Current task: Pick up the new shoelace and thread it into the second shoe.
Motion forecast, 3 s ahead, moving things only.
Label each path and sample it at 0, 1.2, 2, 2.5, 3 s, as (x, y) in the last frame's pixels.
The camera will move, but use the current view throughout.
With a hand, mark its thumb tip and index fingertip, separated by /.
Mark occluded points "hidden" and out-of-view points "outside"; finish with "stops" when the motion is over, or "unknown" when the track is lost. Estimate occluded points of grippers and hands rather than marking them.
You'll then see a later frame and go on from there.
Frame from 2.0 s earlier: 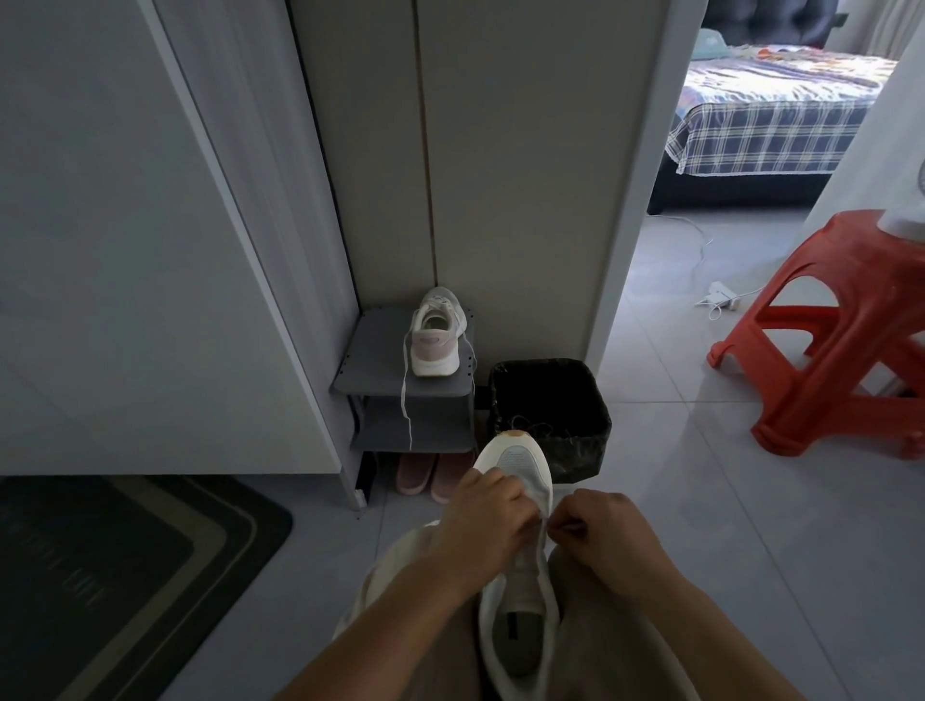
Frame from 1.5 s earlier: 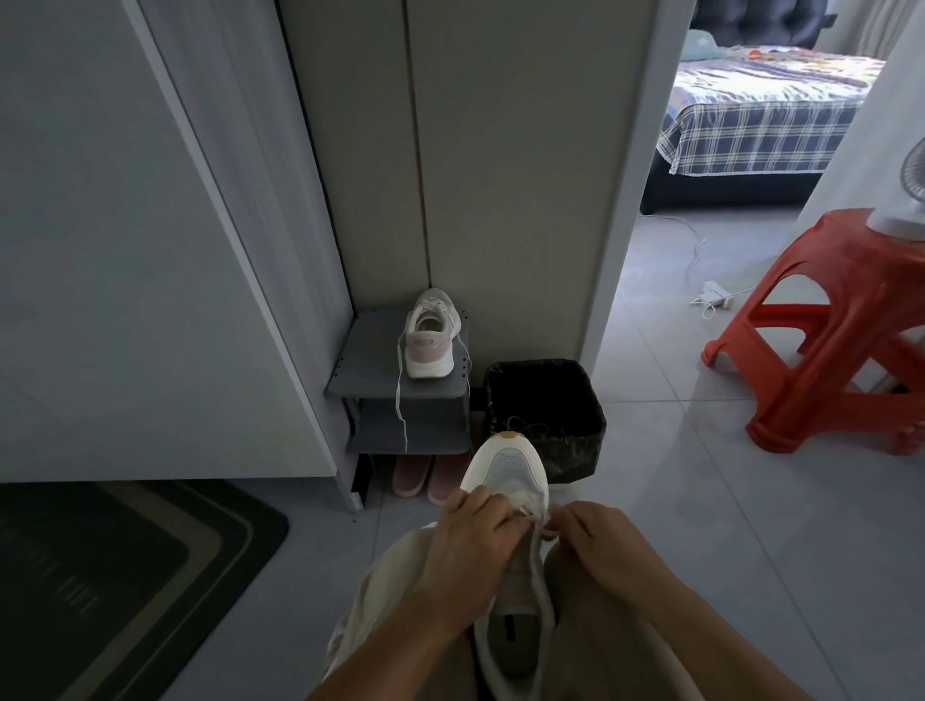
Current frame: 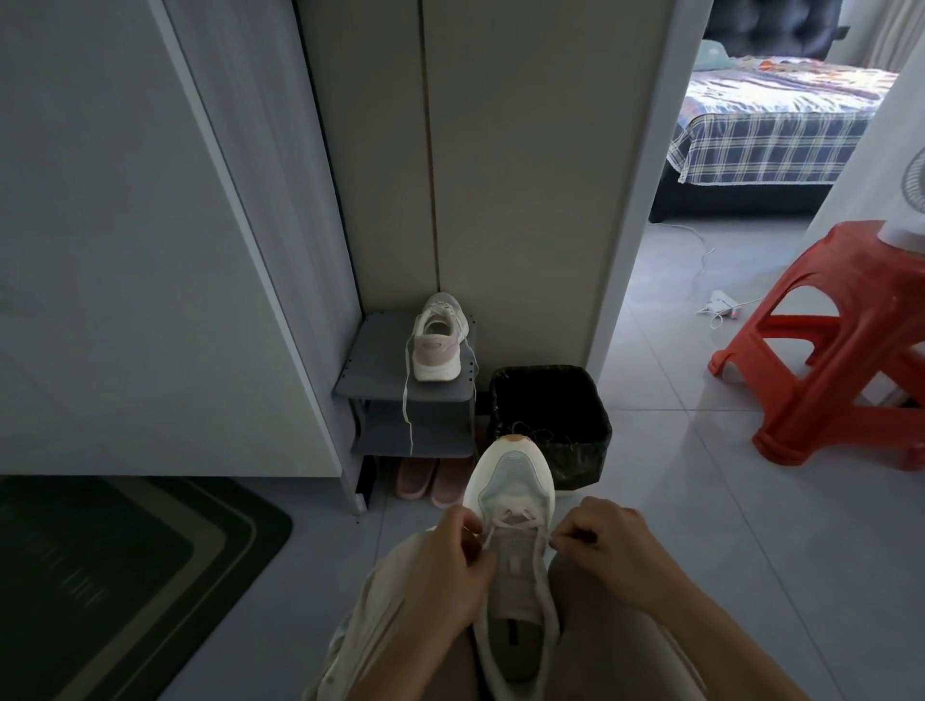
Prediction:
white sneaker: (515, 564) (536, 563) stops
white shoelace: (515, 519) (522, 524) (535, 527) (525, 525) (527, 518)
left hand: (506, 528)/(489, 517) (550, 553)/(551, 540) (538, 526)/(536, 541) (525, 540)/(532, 550) (539, 534)/(535, 537)
right hand: (546, 536)/(555, 553) (542, 528)/(536, 533) (543, 540)/(546, 555) (550, 531)/(553, 539) (550, 529)/(545, 537)

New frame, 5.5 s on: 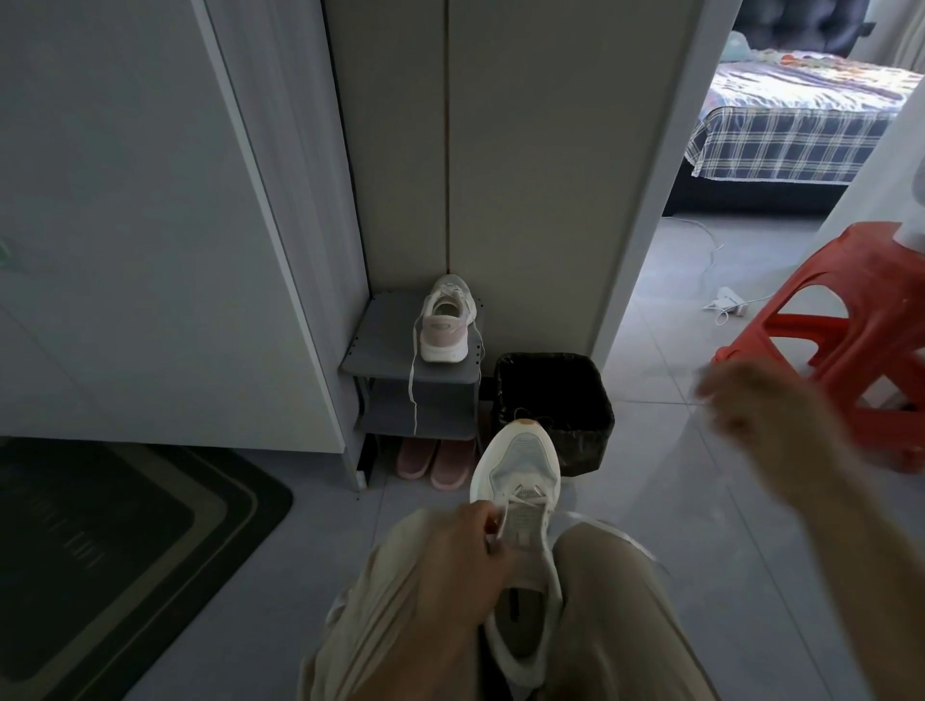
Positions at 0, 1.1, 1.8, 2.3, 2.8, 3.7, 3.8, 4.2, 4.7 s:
white shoelace: (554, 513) (508, 500) (508, 503) (507, 500) (499, 496) (497, 518) (499, 517) (519, 505) (490, 519)
left hand: (510, 514)/(510, 488) (476, 532)/(487, 506) (476, 528)/(483, 502) (480, 529)/(489, 505) (479, 512)/(485, 508) (280, 520)/(276, 504) (338, 504)/(339, 486) (483, 513)/(485, 518) (385, 540)/(387, 548)
right hand: (690, 389)/(676, 392) (511, 504)/(509, 508) (507, 510)/(509, 513) (504, 512)/(507, 515) (499, 508)/(498, 511) (554, 495)/(552, 487) (555, 493)/(558, 487) (553, 491)/(547, 491) (521, 518)/(508, 503)

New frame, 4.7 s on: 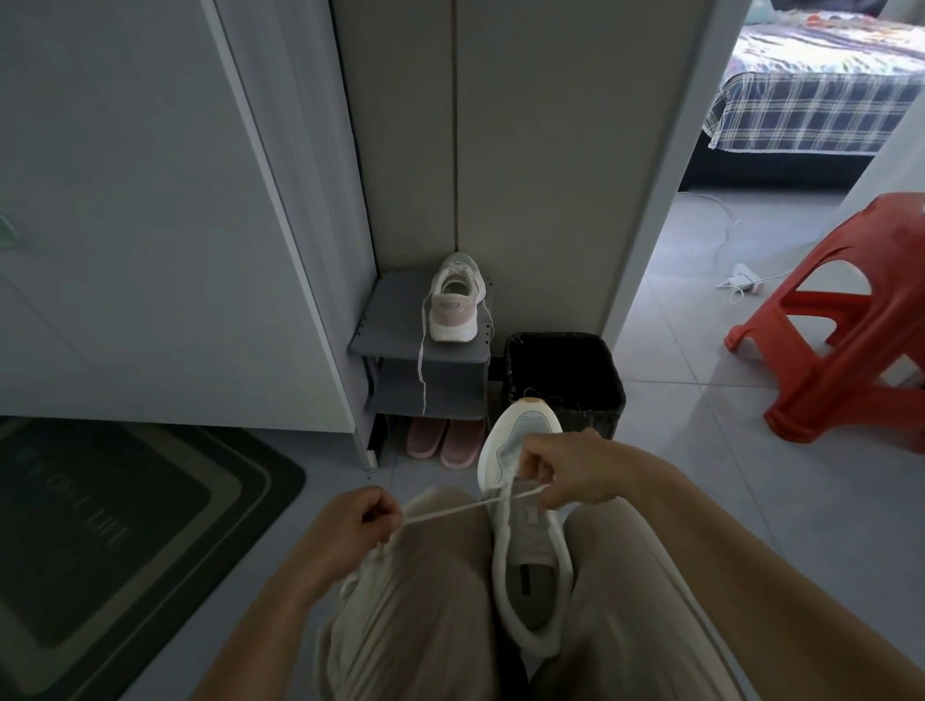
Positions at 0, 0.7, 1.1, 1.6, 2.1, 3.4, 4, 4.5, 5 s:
white shoelace: (502, 497) (529, 485) (524, 485) (525, 488) (528, 489) (521, 489) (514, 490) (513, 484) (519, 479)
left hand: (397, 517)/(399, 525) (508, 490)/(507, 490) (508, 495)/(508, 496) (499, 487)/(500, 498) (507, 502)/(510, 498) (504, 495)/(501, 501) (510, 491)/(513, 487) (502, 491)/(495, 505) (497, 482)/(490, 495)
right hand: (533, 497)/(520, 481) (544, 485)/(545, 479) (539, 473)/(530, 469) (544, 487)/(541, 481) (550, 489)/(552, 468) (529, 495)/(538, 497) (515, 478)/(511, 474) (517, 487)/(529, 496) (533, 485)/(546, 491)

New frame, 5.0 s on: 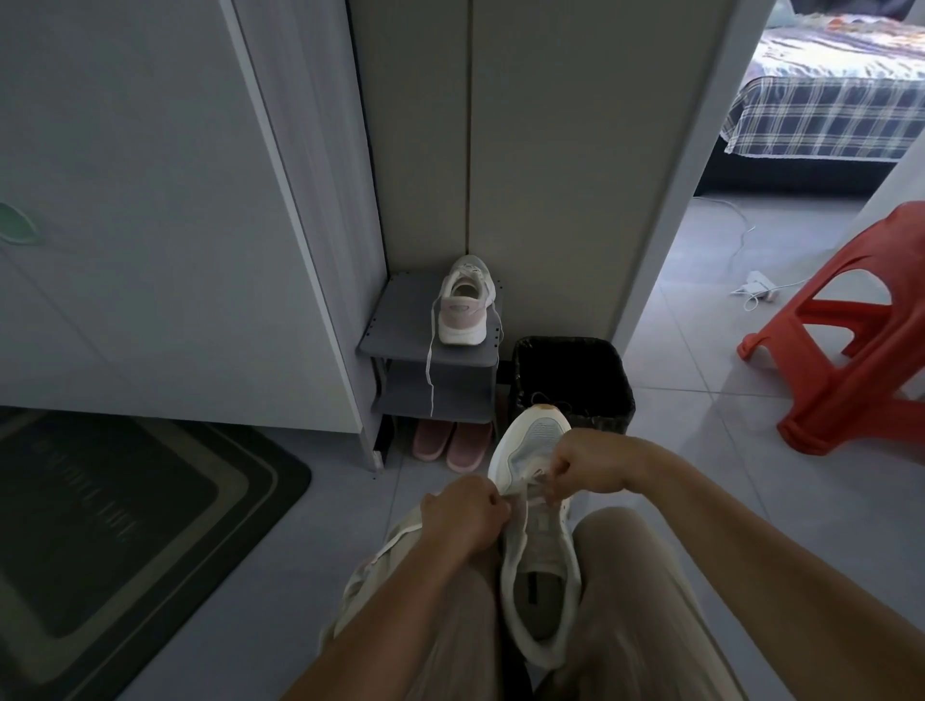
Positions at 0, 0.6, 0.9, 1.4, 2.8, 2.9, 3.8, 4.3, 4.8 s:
white shoelace: (526, 486) (537, 485) (534, 484) (516, 489) (533, 487) (532, 488) (532, 483) (538, 486) (533, 417)
left hand: (504, 488)/(497, 501) (517, 490)/(509, 489) (518, 487)/(517, 478) (461, 440)/(450, 439) (503, 517)/(499, 527) (504, 520)/(505, 524) (496, 540)/(496, 552) (506, 483)/(505, 479) (473, 332)/(471, 291)
right hand: (540, 492)/(554, 499) (555, 500)/(549, 488) (553, 482)/(548, 483) (580, 435)/(579, 436) (561, 554)/(548, 524) (553, 531)/(547, 510) (559, 586)/(539, 521) (603, 490)/(579, 485) (532, 346)/(535, 363)

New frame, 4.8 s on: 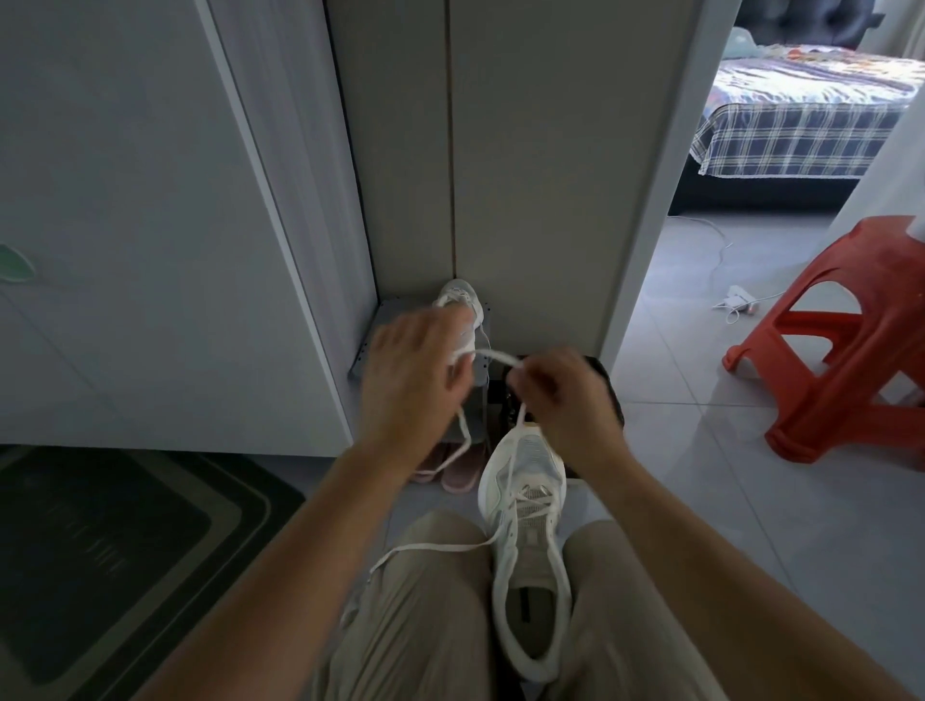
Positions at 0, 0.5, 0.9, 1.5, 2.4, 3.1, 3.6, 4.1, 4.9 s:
white sneaker: (528, 552) (528, 552) (528, 552) (528, 552) (547, 554) (546, 554) (549, 555) (549, 554) (530, 553)
white shoelace: (517, 434) (507, 390) (487, 483) (516, 494) (537, 506) (535, 507) (544, 497) (549, 498) (525, 506)
left hand: (457, 354)/(453, 316) (480, 405)/(490, 415) (388, 463)/(395, 459) (531, 453)/(534, 438) (539, 511)/(538, 510) (534, 513)/(538, 513) (547, 497)/(549, 495) (549, 492)/(551, 489) (490, 522)/(485, 528)
right hand: (514, 365)/(518, 382) (654, 248)/(623, 264) (659, 368)/(635, 385) (515, 434)/(529, 437) (566, 524)/(554, 515) (567, 527)/(553, 522) (562, 512)/(560, 518) (567, 515)/(561, 519) (550, 503)/(552, 500)

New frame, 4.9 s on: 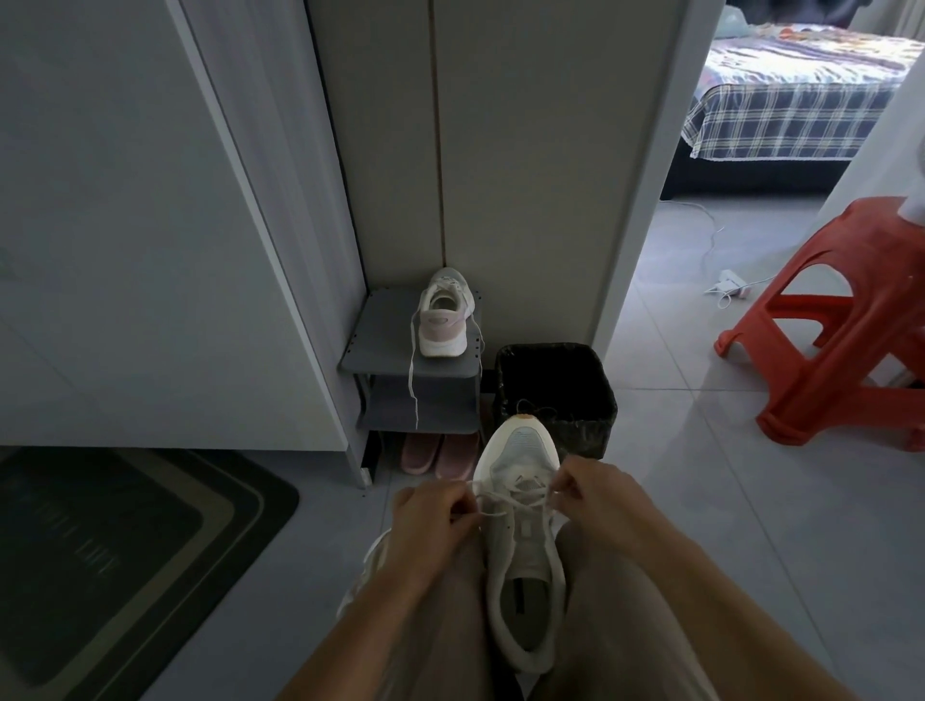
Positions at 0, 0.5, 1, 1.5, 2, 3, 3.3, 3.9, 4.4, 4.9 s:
white shoelace: (517, 497) (519, 499) (521, 499) (536, 498) (525, 498) (525, 508) (523, 509) (524, 498) (528, 507) (533, 514)
left hand: (483, 514)/(477, 520) (474, 508)/(473, 519) (490, 510)/(486, 495) (537, 493)/(528, 480) (520, 496)/(509, 486) (491, 508)/(495, 513) (458, 514)/(465, 524) (533, 604)/(514, 538) (526, 576)/(520, 567) (519, 520)/(523, 534)
right hand: (543, 494)/(545, 491) (609, 512)/(619, 523) (633, 501)/(624, 459) (541, 506)/(542, 498) (547, 506)/(543, 502) (591, 510)/(585, 527) (633, 507)/(628, 507) (711, 426)/(701, 408) (728, 378)/(724, 375) (553, 573)/(549, 574)

